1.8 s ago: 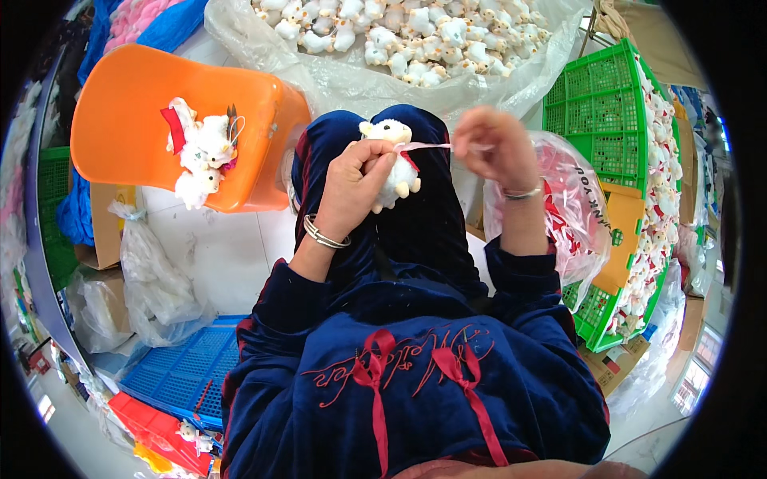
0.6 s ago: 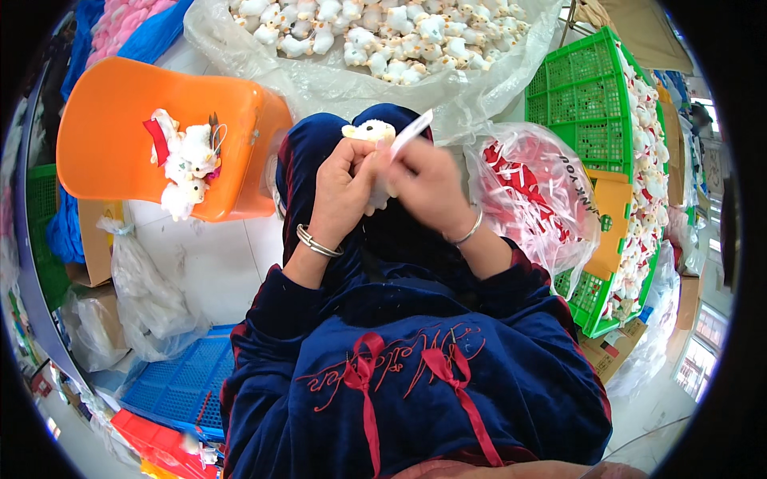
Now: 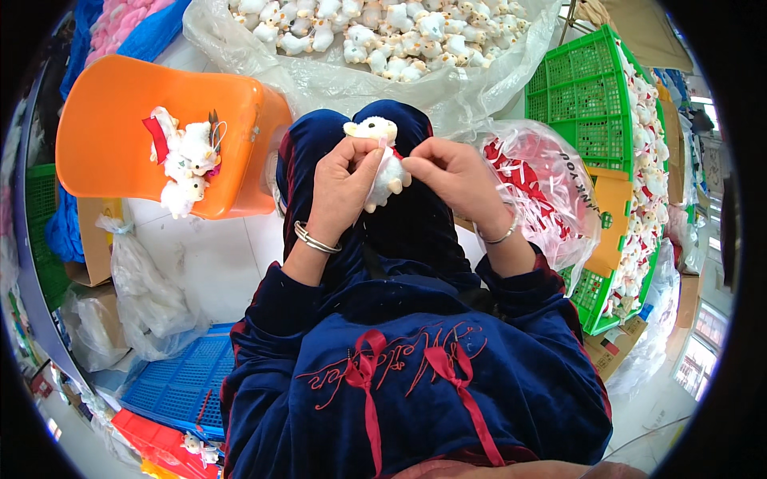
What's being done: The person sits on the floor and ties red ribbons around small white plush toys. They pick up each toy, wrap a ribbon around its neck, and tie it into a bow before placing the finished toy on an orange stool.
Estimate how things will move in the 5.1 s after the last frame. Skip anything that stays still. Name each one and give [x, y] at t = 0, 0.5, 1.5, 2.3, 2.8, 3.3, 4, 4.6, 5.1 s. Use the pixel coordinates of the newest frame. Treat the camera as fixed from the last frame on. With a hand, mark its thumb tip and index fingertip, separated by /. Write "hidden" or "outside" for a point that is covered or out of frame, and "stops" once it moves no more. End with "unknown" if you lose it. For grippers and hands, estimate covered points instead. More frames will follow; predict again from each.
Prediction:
right hand: [407, 163]/[409, 169] [397, 155]/[400, 154] [400, 144]/[397, 138] [396, 152]/[396, 150] [396, 159]/[400, 154] [396, 158]/[398, 153] [391, 156]/[398, 152] [393, 159]/[402, 153] [398, 158]/[401, 152]

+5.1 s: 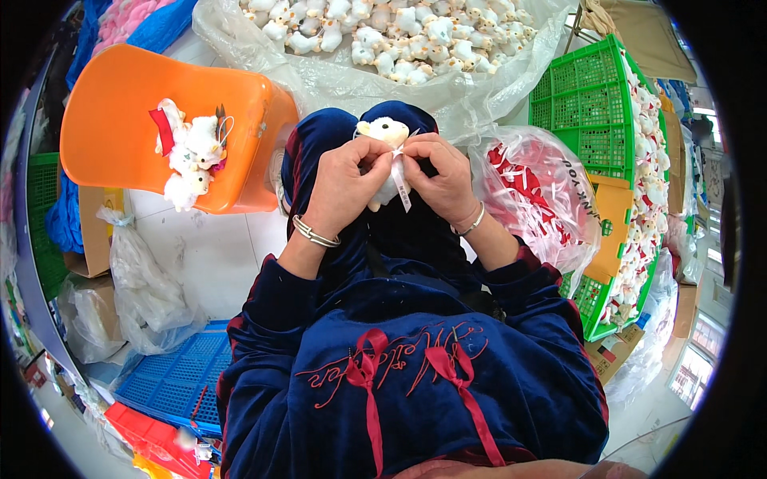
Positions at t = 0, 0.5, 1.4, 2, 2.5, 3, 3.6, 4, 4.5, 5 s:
red cape with pale ribbon ties: [397, 153] [396, 157] [391, 159] [391, 160] [403, 166] [407, 160] [387, 160] [380, 158] [387, 162] [384, 171]
left hand: [390, 159]/[387, 153] [380, 160]/[376, 160] [385, 169]/[376, 164] [385, 166]/[375, 168] [400, 169]/[389, 171] [395, 166]/[393, 168] [375, 155]/[374, 162] [374, 162]/[368, 164] [377, 157]/[375, 166] [363, 163]/[368, 171]
right hand: [404, 159]/[408, 152] [410, 161]/[411, 156] [407, 149]/[409, 157] [402, 156]/[402, 161] [408, 159]/[413, 165] [413, 148]/[411, 156] [400, 153]/[397, 160] [391, 152]/[391, 159] [393, 153]/[393, 160] [399, 152]/[398, 163]

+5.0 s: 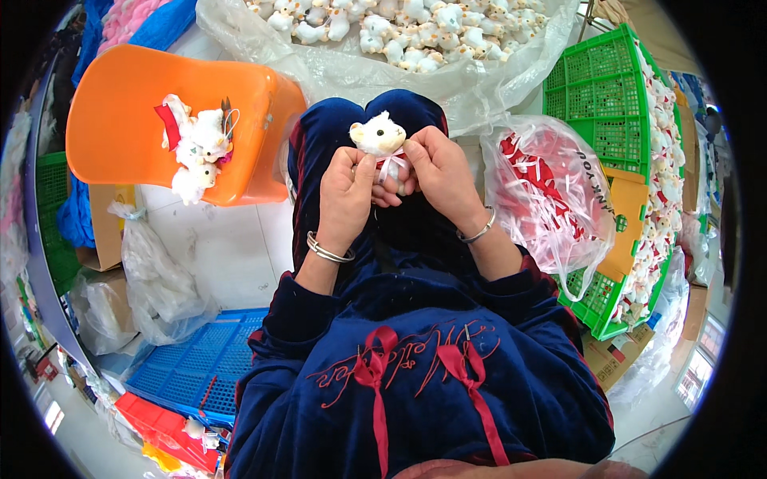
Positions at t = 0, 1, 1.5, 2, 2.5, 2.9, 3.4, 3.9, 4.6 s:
white plush lamb toy: [383, 150] [386, 151] [384, 149] [384, 148] [382, 151] [377, 156] [392, 144] [700, 157] hidden
red cape with pale ribbon ties: [391, 162] [393, 161] [393, 156] [398, 148] [400, 159] [386, 174] [397, 158] hidden hidden
left hand: [369, 154]/[374, 162] [379, 158]/[375, 163] [373, 159]/[372, 163] [376, 143]/[363, 142] [393, 156]/[376, 148] [385, 187]/[376, 146] [388, 166]/[387, 156] [338, 144]/[351, 132] [349, 151]/[362, 148]
right hand: [406, 142]/[405, 154] [403, 146]/[399, 153] [412, 134]/[404, 148] [411, 150]/[411, 157] [407, 172]/[417, 171] [394, 204]/[396, 155] [393, 190]/[402, 142] [674, 191]/[669, 169] [532, 159]/[530, 163]

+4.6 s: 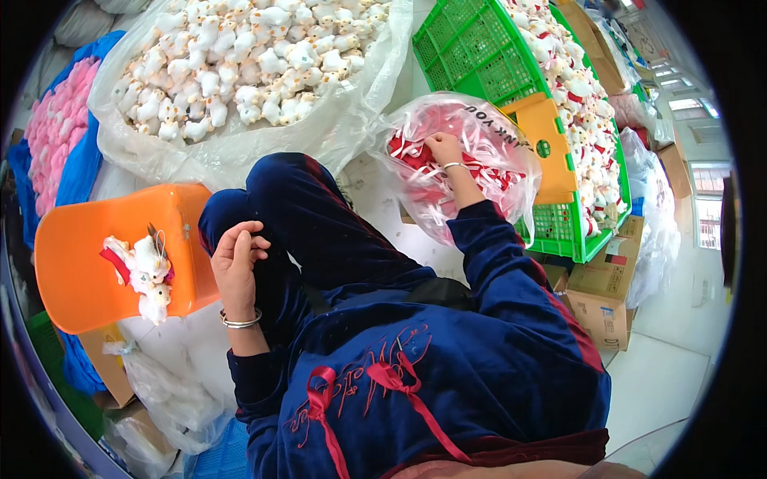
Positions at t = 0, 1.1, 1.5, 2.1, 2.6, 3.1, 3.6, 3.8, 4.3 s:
white plush lamb toy: [155, 303] [155, 303] [155, 303] [155, 303] [155, 303] [155, 303] [172, 304] [177, 311] [221, 265]
red cape with pale ribbon ties: hidden [427, 146] [314, 243] [196, 266] [235, 256] [281, 177] [286, 152] [289, 157] [287, 174]
red cape with pale ribbon ties: hidden hidden [324, 210] [307, 259] [288, 277] stops
left hand: [243, 232]/[253, 223] [256, 229]/[266, 219] [311, 246]/[302, 200] [205, 259]/[228, 251] [255, 266]/[279, 280] [170, 274]/[168, 273] [181, 314]/[166, 299] [179, 318]/[169, 293] [197, 270]/[232, 216]
right hand: [426, 138]/[427, 142] [445, 153]/[449, 152] [329, 252]/[337, 243] [332, 240]/[326, 225] [258, 255]/[239, 259] [290, 174]/[285, 169] [297, 158]/[294, 165] [297, 158]/[294, 165] [281, 213]/[284, 211]

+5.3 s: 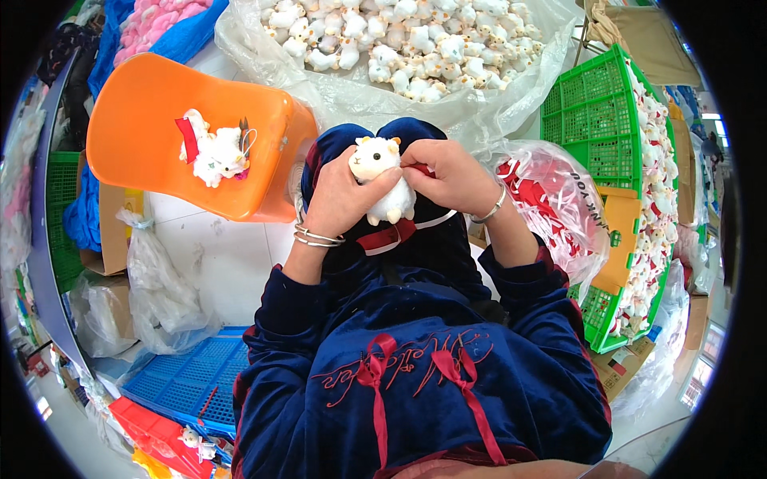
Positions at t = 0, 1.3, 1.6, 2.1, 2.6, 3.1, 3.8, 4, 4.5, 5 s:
white plush lamb toy: [383, 180] [380, 163] [379, 161] [382, 159] [384, 157] [384, 160] [391, 165] [390, 159] stops
red cape with pale ribbon ties: [419, 170] [407, 158] [409, 157] [407, 152] [407, 149] [397, 146] [390, 134] [403, 139] stops
left hand: [398, 173]/[383, 157] [370, 175]/[357, 178] [373, 172]/[355, 175] [381, 170]/[360, 168] [380, 168]/[369, 168] [377, 153]/[375, 164] [393, 155]/[391, 151] [392, 150]/[390, 144] [385, 149]/[384, 141] [386, 150]/[381, 143]
right hand: [406, 174]/[405, 170] [384, 182]/[405, 165] [388, 180]/[406, 167] [393, 167]/[408, 158] [395, 156]/[399, 155] [393, 158]/[394, 152] [391, 139]/[385, 143] [425, 93]/[399, 90] [401, 127]/[400, 128] [393, 125]/[399, 136]

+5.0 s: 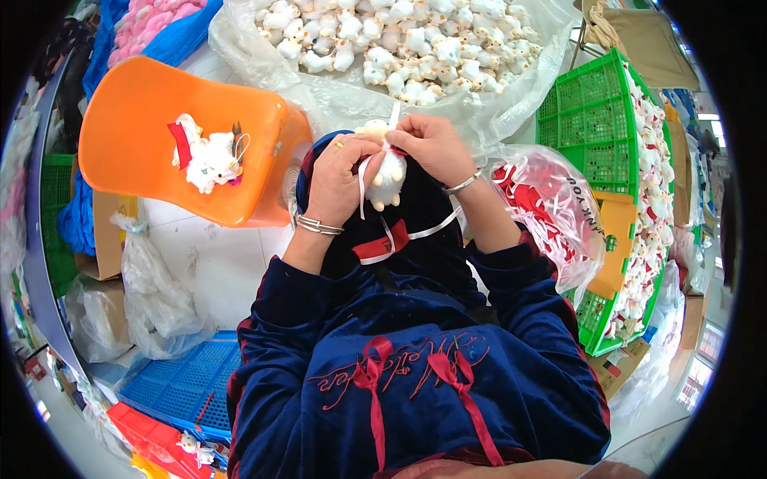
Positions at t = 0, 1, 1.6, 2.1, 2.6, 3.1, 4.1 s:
red cape with pale ribbon ties: [393, 148] [384, 149] [390, 149] [399, 152] [394, 154] [396, 152] [374, 163]
left hand: [381, 158]/[377, 151] [378, 149]/[375, 145] [386, 156]/[385, 151] [382, 165]/[379, 159] [373, 169]/[372, 160] [376, 170]/[375, 163] [369, 168]/[369, 161]
right hand: [388, 132]/[395, 143] [386, 156]/[389, 151] [390, 155]/[390, 151] [410, 140]/[410, 140] [409, 159]/[408, 155] [392, 125]/[396, 138] [375, 171]/[385, 159]

